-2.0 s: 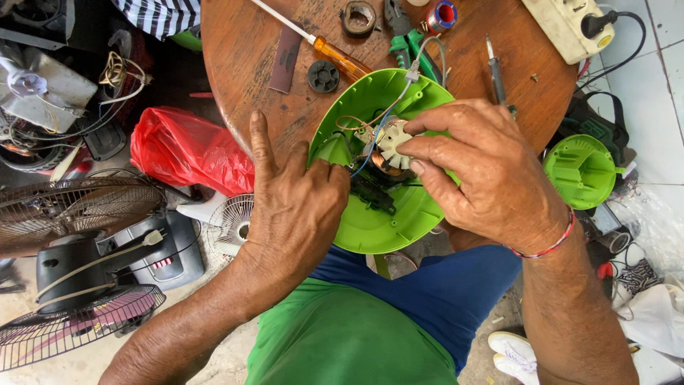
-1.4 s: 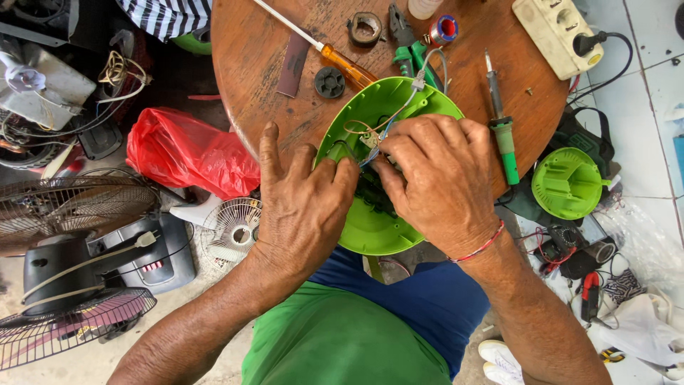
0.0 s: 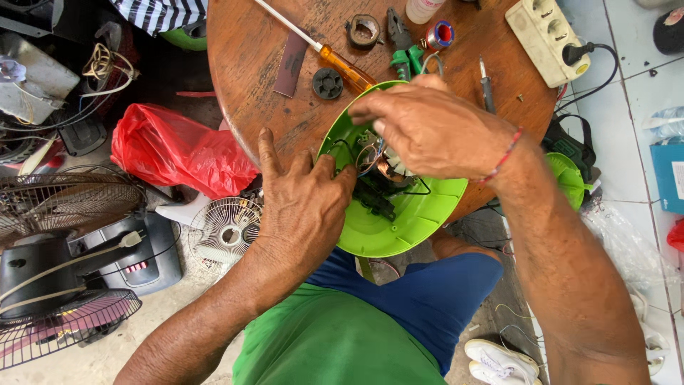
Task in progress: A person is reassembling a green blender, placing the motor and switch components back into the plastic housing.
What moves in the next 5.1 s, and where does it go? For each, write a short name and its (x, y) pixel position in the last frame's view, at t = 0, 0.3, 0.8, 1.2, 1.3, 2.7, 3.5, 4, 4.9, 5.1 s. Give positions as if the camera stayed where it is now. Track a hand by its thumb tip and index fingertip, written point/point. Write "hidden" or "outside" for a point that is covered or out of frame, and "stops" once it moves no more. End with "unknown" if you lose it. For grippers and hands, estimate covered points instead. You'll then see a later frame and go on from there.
roll of black electrical tape: (363, 31) (363, 31) (363, 31) (363, 31) (363, 31) (364, 38) (284, 264) (336, 319) (348, 367) (348, 354)
left hand: (334, 188)/(343, 180) (335, 187)/(343, 177) (347, 189)/(345, 160) (370, 191)/(354, 145) (363, 174)/(354, 140) (361, 44)/(356, 29) (256, 279)/(270, 232) (337, 363)/(342, 306) (375, 368)/(334, 372) (377, 363)/(361, 344)
right hand: (376, 128)/(349, 118) (408, 143)/(388, 126) (418, 147)/(399, 136) (437, 144)/(428, 131) (451, 155)/(445, 141) (498, 307)/(485, 288) (351, 296)/(347, 256) (378, 308)/(378, 283) (409, 327)/(422, 320) (417, 331)/(432, 327)

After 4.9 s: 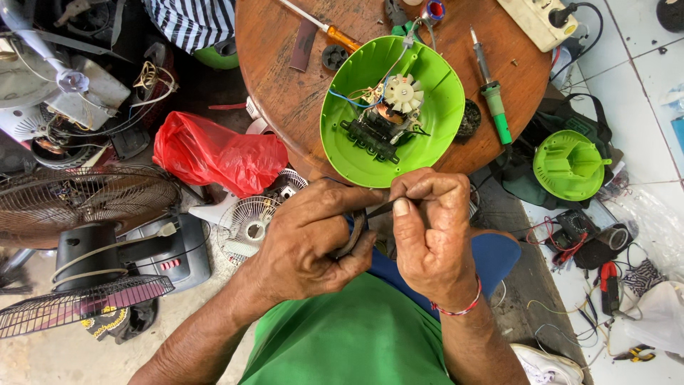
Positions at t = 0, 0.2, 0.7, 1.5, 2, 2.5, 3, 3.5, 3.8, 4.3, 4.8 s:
roll of black electrical tape: (351, 233) (351, 226) hidden hidden hidden hidden outside stops
short strip of black tape: (381, 209) (386, 209) (417, 202) hidden hidden (450, 276) (476, 182) (423, 174) (418, 170) (399, 165) (394, 165)
blue wire: (348, 101) (348, 101) (348, 101) (348, 101) (348, 101) (348, 101) (348, 101) (364, 119) (365, 125) stops
left hand: (372, 230)/(338, 240) (376, 232)/(361, 215) (360, 215)/(358, 215) (359, 352)/(334, 349) (295, 45)/outside (344, 6)/(350, 1) (346, 79)/(345, 76) (351, 91)/(345, 96) (366, 108)/(353, 117) (357, 108)/(359, 104) (346, 101)/(346, 107)
right hand: (403, 203)/(414, 197) (411, 207)/(424, 202) (418, 216)/(422, 178) (402, 363)/(403, 361) (482, 315)/(466, 298) (465, 297)/(443, 271) (460, 220)/(481, 169) (410, 201)/(423, 163) (408, 194)/(419, 158) (391, 191)/(401, 155) (388, 192)/(395, 153)

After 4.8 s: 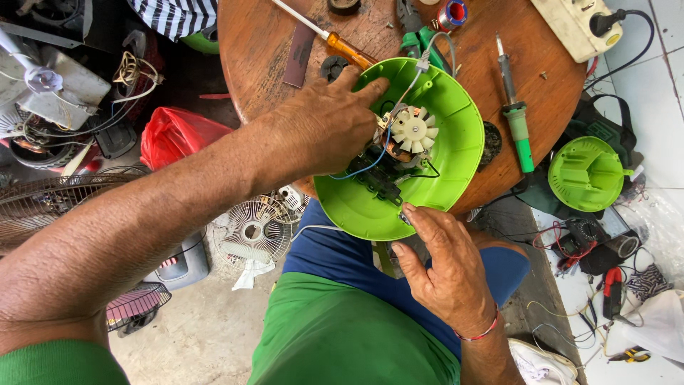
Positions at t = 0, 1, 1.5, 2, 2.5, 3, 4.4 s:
green blender housing with motor: (400, 150) (399, 150) (399, 149) (398, 151) (394, 158) (391, 153) (385, 161)
short strip of black tape: (405, 217) (402, 218) (399, 219) (398, 218) (363, 92) (383, 67) (360, 62)
blue wire: (367, 167) (362, 168) (363, 162) (362, 161) (337, 137) (373, 122) (374, 108)
left hand: (352, 133)/(351, 137) (346, 128)/(332, 129) (340, 128)/(343, 120) (341, 137)/(327, 132) (297, 113)/(321, 82) (346, 159)/(355, 124) (350, 148)/(352, 143)
right hand: (398, 246)/(408, 206) (396, 245)/(405, 209) (395, 247)/(403, 211) (394, 247)/(400, 211) (347, 167)/(375, 78) (378, 127)/(383, 49) (367, 126)/(357, 47)

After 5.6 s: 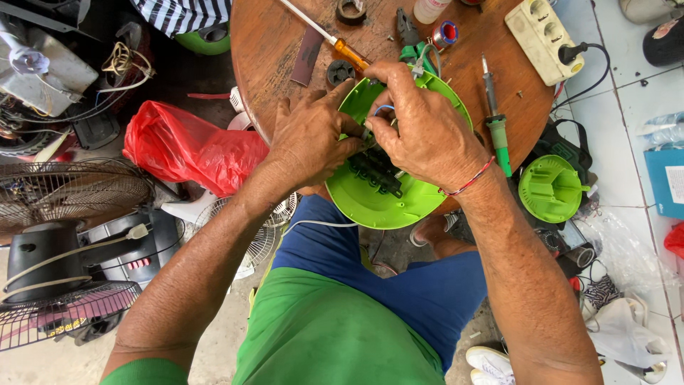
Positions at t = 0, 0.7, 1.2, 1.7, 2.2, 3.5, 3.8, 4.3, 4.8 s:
short strip of black tape: (372, 80) (372, 78) (372, 77) (357, 85) (377, 76) hidden hidden hidden (398, 86)
blue wire: (384, 107) (377, 115) (389, 107) (379, 113) (391, 102) (378, 114) (373, 114) (389, 116) (407, 116)
left hand: (365, 143)/(360, 144) (368, 143)/(366, 142) (365, 146)/(365, 140) (371, 144)/(360, 144) (369, 159)/(362, 134) (358, 146)/(357, 142) (357, 140)/(352, 139) (367, 143)/(368, 138) (378, 142)/(380, 129)
right hand: (377, 123)/(369, 73) (371, 131)/(357, 92) (375, 120)/(369, 70) (369, 139)/(353, 77) (379, 126)/(371, 70) (370, 139)/(368, 67) (375, 134)/(362, 79) (378, 128)/(388, 79) (397, 122)/(395, 73)

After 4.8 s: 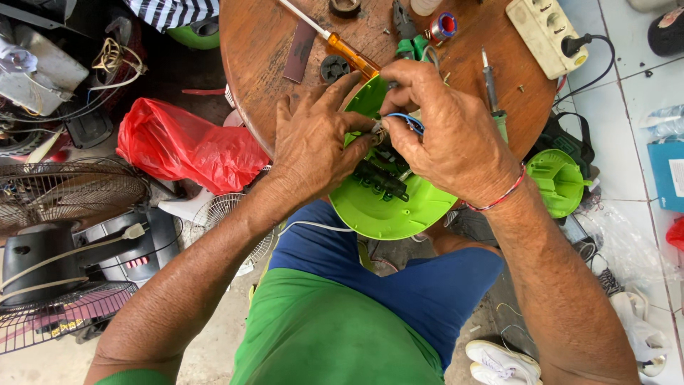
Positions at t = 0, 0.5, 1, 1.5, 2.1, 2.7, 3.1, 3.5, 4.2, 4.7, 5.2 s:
short strip of black tape: (391, 84) (395, 99) (401, 89) (408, 79) hidden hidden hidden hidden (463, 131) (427, 132) (411, 133)
blue wire: (402, 115) (404, 118) (402, 123) (374, 102) (372, 96) (369, 100) (368, 106) (371, 107) (395, 149) (399, 132) (402, 115)
left hand: (372, 142)/(375, 128) (379, 145)/(380, 140) (384, 141)/(393, 131) (356, 130)/(361, 125) (358, 109)/(380, 117) (362, 106)/(370, 112) (366, 109)/(375, 111) (368, 114)/(372, 112) (384, 107)/(380, 83) (422, 149)/(427, 128) (395, 142)/(396, 139)
right hand: (391, 122)/(389, 71) (393, 129)/(390, 89) (391, 127)/(390, 111) (393, 132)/(405, 65) (374, 139)/(380, 99) (372, 141)/(378, 111) (372, 140)/(379, 114) (371, 143)/(377, 111) (515, 152)/(469, 144) (493, 143)/(428, 123) (409, 149)/(415, 119)

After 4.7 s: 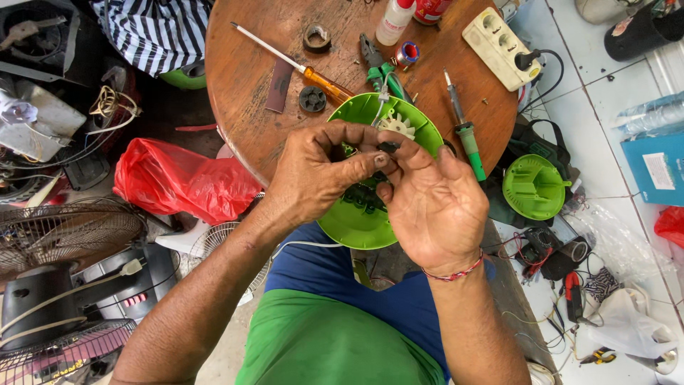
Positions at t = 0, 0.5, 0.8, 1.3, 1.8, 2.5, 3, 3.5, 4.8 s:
short strip of black tape: (388, 145) (375, 148) (375, 147) (367, 154) (365, 146) (349, 144) (344, 142) (344, 137) hidden
blue wire: (368, 148) (370, 133) (366, 153) (365, 139) (356, 171) (349, 172) stops
left hand: (384, 161)/(389, 142) (362, 156)/(364, 154) (352, 160)/(357, 157) (356, 159)/(360, 158) (342, 162)/(343, 133) (339, 149)/(339, 149) (330, 147)/(342, 139) (339, 140)/(341, 139) (338, 137)/(337, 132)
right hand: (445, 150)/(387, 137) (375, 162)/(377, 135) (391, 144)/(386, 139) (367, 165)/(370, 139) (375, 140)/(373, 136) (363, 140)/(363, 146) (363, 139)/(360, 139) (356, 141)/(355, 122) (350, 136)/(359, 134)

